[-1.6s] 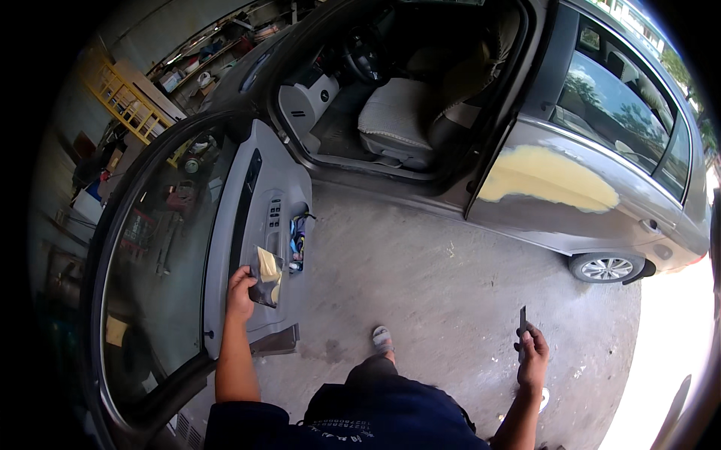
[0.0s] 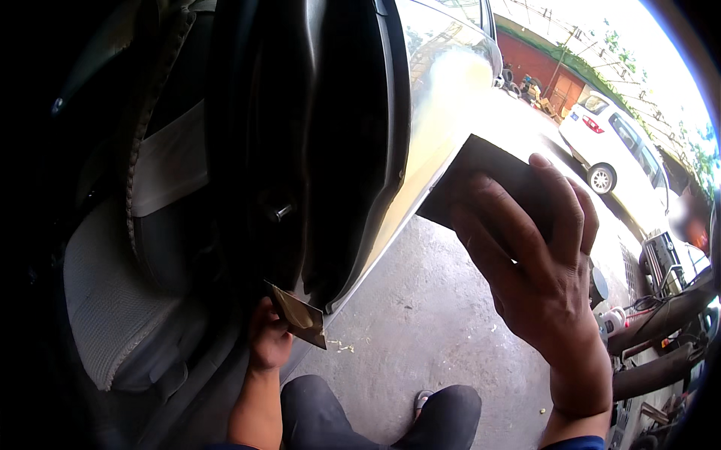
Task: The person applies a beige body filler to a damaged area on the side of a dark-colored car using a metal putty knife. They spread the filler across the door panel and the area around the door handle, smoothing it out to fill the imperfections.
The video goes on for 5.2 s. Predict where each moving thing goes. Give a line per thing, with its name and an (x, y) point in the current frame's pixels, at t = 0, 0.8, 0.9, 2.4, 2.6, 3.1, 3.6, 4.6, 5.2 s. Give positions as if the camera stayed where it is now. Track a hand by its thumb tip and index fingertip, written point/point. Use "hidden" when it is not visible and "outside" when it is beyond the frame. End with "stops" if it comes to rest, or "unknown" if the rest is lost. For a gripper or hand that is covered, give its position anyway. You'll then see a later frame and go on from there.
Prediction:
metal plate with beige filler: (299, 315) (298, 317) (296, 317) (295, 318) (294, 318) (295, 319) (294, 318) (293, 318) (318, 331)
dark metal putty scraper: (487, 191) (484, 165) (485, 166) (459, 207) (457, 211) (443, 228) (434, 239) (421, 251) (366, 358)
left hand: (280, 321)/(282, 304) (280, 322)/(283, 307) (279, 324)/(282, 306) (278, 323)/(282, 297) (278, 323)/(281, 296) (277, 324)/(281, 295) (277, 324)/(280, 297) (276, 323)/(279, 301) (307, 350)/(306, 313)
right hand: (486, 241)/(469, 222) (467, 212)/(440, 196) (472, 213)/(448, 198) (443, 241)/(426, 226) (437, 244)/(421, 230) (432, 255)/(409, 242) (429, 265)/(403, 252) (414, 272)/(394, 264) (369, 395)/(360, 374)

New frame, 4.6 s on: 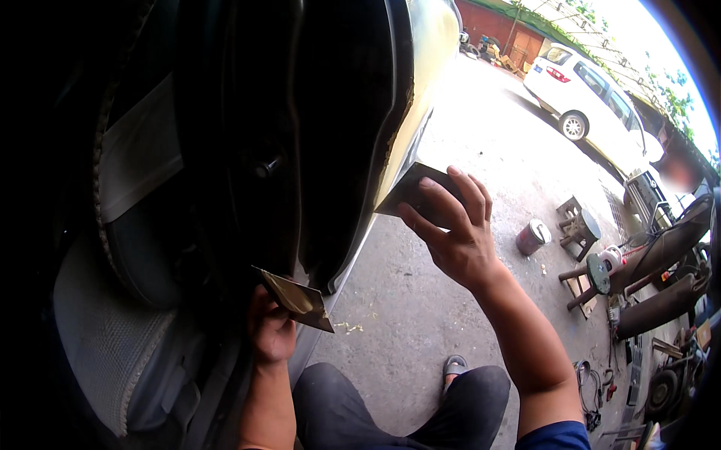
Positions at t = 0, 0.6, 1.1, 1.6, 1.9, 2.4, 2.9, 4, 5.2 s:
metal plate with beige filler: (297, 300) (330, 306) (309, 313) (309, 316) (308, 316) (313, 314) (306, 302) (311, 317) (300, 306)
dark metal putty scraper: (422, 196) (390, 324) (483, 99) (460, 146) (442, 176) (420, 225) (438, 231) (413, 239) (409, 236)
left hand: (279, 311)/(278, 286) (322, 331)/(311, 288) (300, 337)/(282, 294) (300, 343)/(286, 308) (301, 340)/(288, 306) (305, 337)/(296, 301) (300, 328)/(288, 290) (303, 337)/(293, 302) (294, 329)/(287, 296)
right hand: (418, 222)/(397, 214) (402, 366)/(389, 343) (472, 158)/(451, 118) (449, 198)/(424, 156) (436, 224)/(414, 185) (413, 261)/(399, 232) (433, 276)/(417, 250) (410, 266)/(384, 240) (411, 262)/(388, 239)

